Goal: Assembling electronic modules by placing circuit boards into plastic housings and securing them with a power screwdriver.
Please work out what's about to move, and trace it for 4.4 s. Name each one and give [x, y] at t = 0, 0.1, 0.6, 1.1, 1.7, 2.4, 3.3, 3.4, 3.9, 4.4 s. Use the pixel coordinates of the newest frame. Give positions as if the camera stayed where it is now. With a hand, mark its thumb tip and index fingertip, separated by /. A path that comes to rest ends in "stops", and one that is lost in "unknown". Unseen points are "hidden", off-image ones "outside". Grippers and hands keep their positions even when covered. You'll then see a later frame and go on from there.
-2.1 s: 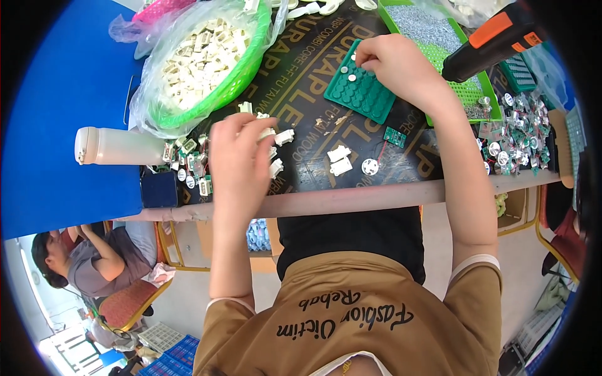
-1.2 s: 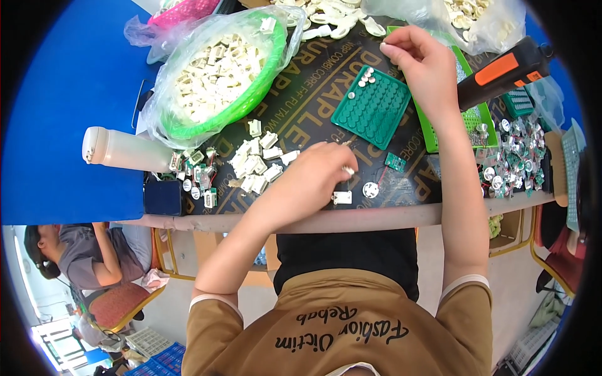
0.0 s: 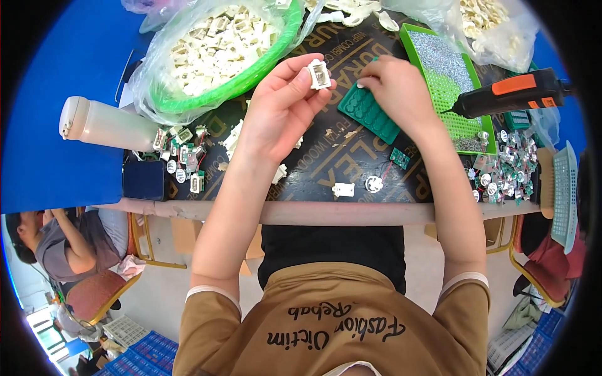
white plastic housing: [319, 74] [318, 74] [330, 84] [326, 91] [325, 85] [323, 88] [324, 90] [326, 94] [335, 99] [328, 92]
left hand: [304, 68]/[318, 57] [304, 69]/[317, 58] [319, 77]/[330, 68] [316, 83]/[326, 74] [312, 77]/[323, 69] [312, 80]/[323, 71] [313, 82]/[323, 75] [315, 85]/[325, 77] [332, 94]/[337, 83] [321, 89]/[324, 76]
right hand: [368, 79]/[368, 75] [368, 83]/[367, 80] [345, 78]/[346, 72] [345, 90]/[344, 86] [387, 70]/[376, 63] [343, 84]/[345, 80] [345, 90]/[352, 88] [346, 93]/[352, 91] [338, 96]/[340, 78] [336, 80]/[307, 70]

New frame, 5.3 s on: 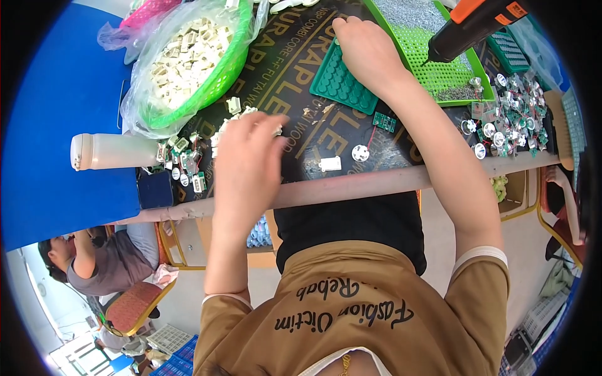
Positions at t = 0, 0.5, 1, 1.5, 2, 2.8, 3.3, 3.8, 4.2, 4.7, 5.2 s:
white plastic housing: [330, 164] [314, 100] [290, 54] [297, 57] [288, 54] [281, 49] [295, 55] [276, 48] [280, 50] [288, 52] [297, 58]
silver button cell battery: hidden hidden hidden hidden hidden [315, 30] [293, 48] hidden hidden hidden hidden
silver button cell battery: hidden hidden hidden hidden hidden hidden hidden hidden hidden [305, 35] [293, 51]
left hand: [279, 140]/[279, 121] [312, 97]/[325, 82] [281, 52]/[288, 31] [274, 46]/[301, 43] [274, 51]/[292, 35] [265, 46]/[282, 32] [282, 51]/[297, 37] [263, 47]/[275, 34] [265, 49]/[283, 34] [269, 49]/[289, 36] [282, 55]/[292, 46]
right hand: [353, 40]/[346, 31] [335, 29]/[334, 21] [318, 42]/[314, 32] [308, 53]/[307, 39] [314, 42]/[296, 26] [328, 31]/[325, 24] [315, 50]/[305, 46] [302, 53]/[288, 24] [362, 41]/[358, 38] [320, 33]/[314, 26] [310, 48]/[304, 44]

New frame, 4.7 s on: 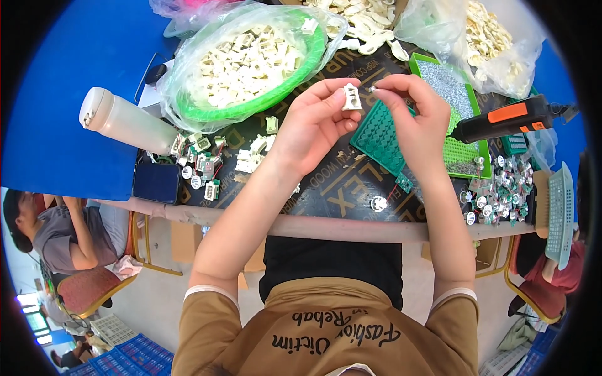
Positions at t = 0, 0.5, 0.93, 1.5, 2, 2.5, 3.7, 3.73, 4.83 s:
white plastic housing: [351, 98] [359, 107] [357, 115] [363, 123] [359, 115] [360, 117] [348, 100] [346, 100] [352, 195]
green circuit board with wired LED: [404, 182] [404, 182] [404, 182] [404, 182] [404, 182] [404, 182] [404, 182] [404, 182] [432, 200]
silver button cell battery: [372, 89] [361, 101] hidden hidden hidden hidden hidden hidden hidden
left hand: [339, 89]/[353, 82] [348, 99]/[356, 93] [353, 107]/[359, 100] [361, 118]/[363, 113] [358, 110]/[360, 105] [361, 110]/[362, 105] [348, 97]/[360, 80] [343, 95]/[357, 79] [348, 187]/[361, 178]
right hand: [384, 92]/[383, 85] [374, 103]/[374, 99] [374, 112]/[374, 108] [367, 116]/[364, 95] [362, 114]/[360, 97] [371, 111]/[371, 109] [408, 99]/[402, 83] [413, 119]/[409, 104] [432, 202]/[434, 190]

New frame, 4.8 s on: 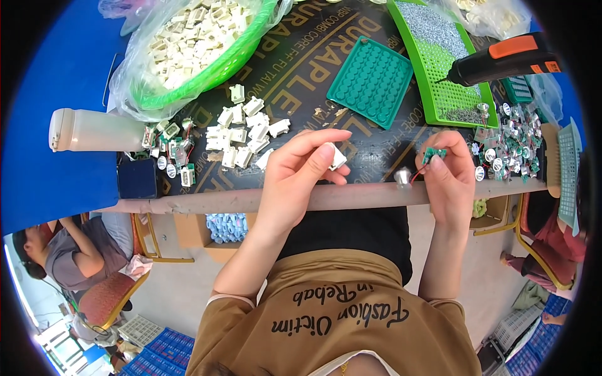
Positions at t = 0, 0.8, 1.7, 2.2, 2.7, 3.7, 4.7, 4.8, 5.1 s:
white plastic housing: [335, 157] [348, 139] [358, 146] [363, 152] [348, 154] [350, 167] [350, 164] [349, 163] [354, 169]
green circuit board with wired LED: [434, 155] [409, 137] [364, 150] [368, 151] [353, 153] [359, 174] [357, 171] [357, 171] [360, 177]
left hand: [329, 148]/[344, 135] [342, 142]/[348, 113] [344, 149]/[356, 128] [345, 153]/[362, 134] [351, 165]/[349, 140] [353, 184]/[324, 140] [354, 180]/[324, 138] [354, 180]/[324, 138] [361, 184]/[331, 157]
right hand: [434, 157]/[435, 143] [409, 141]/[404, 119] [380, 150]/[380, 137] [377, 167]/[379, 159] [369, 174]/[374, 161] [366, 180]/[368, 157] [366, 180]/[367, 154] [366, 179]/[366, 154] [367, 175]/[368, 158]

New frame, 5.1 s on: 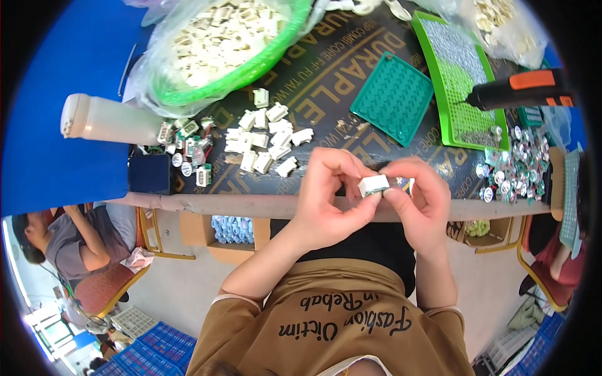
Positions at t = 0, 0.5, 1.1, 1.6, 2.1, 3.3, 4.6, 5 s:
white plastic housing: [373, 184] [367, 168] [381, 151] [380, 146] [378, 145] [374, 143] [370, 142] [380, 144]
green circuit board with wired LED: [378, 192] [373, 175] [388, 157] [387, 152] [384, 151] [381, 151] [377, 150] [387, 150]
black and orange power screwdriver: [522, 90] [522, 90] [522, 90] [522, 90] [522, 90] [541, 71] [502, 49] [539, 175]
left hand: [378, 199]/[353, 171] [370, 181]/[346, 146] [389, 160]/[367, 123] [389, 155]/[361, 109] [387, 154]/[359, 111] [383, 148]/[367, 119] [376, 147]/[360, 118] [391, 154]/[367, 121]
right hand: [385, 191]/[388, 174] [388, 187]/[384, 163] [391, 175]/[398, 152] [394, 167]/[396, 145] [393, 166]/[396, 144] unknown

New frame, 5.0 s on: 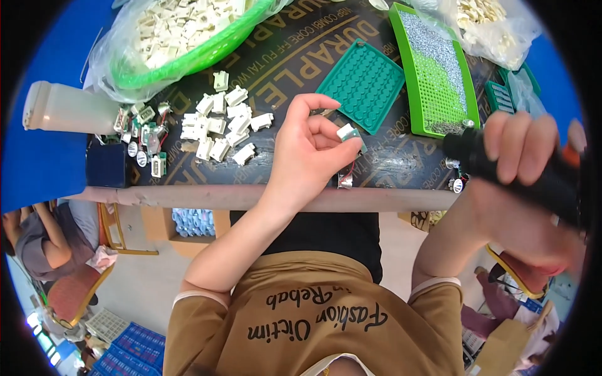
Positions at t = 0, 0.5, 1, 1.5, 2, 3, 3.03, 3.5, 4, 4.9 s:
white plastic housing: [347, 133] [353, 138] [353, 138] [352, 139] [357, 141] [321, 157] [321, 157] [322, 157] [324, 161] [328, 162]
green circuit board with wired LED: [355, 139] [359, 141] [359, 140] [358, 141] [364, 142] [324, 154] [323, 154] [324, 154] [326, 158] [331, 158]
black and orange power screwdriver: [522, 171] [471, 233] [459, 233] [442, 237] [469, 225] [489, 47] [490, 47] [491, 48] [509, 59] [390, 146]
left hand: [358, 143]/[334, 108] [361, 152]/[342, 115] [362, 151]/[345, 114] [361, 150]/[344, 116] [362, 150]/[347, 122] [317, 162]/[313, 140] [318, 165]/[315, 141] [323, 167]/[322, 146] [321, 167]/[317, 153] [328, 166]/[317, 154]
right hand: [567, 280]/[568, 123] [476, 366]/[527, 227] [471, 361]/[515, 231] [455, 272]/[474, 221] [471, 356]/[510, 188] [522, 46]/[479, 24] [521, 45]/[478, 23] [528, 62]/[483, 32] [549, 70]/[503, 31] [522, 270]/[398, 62]

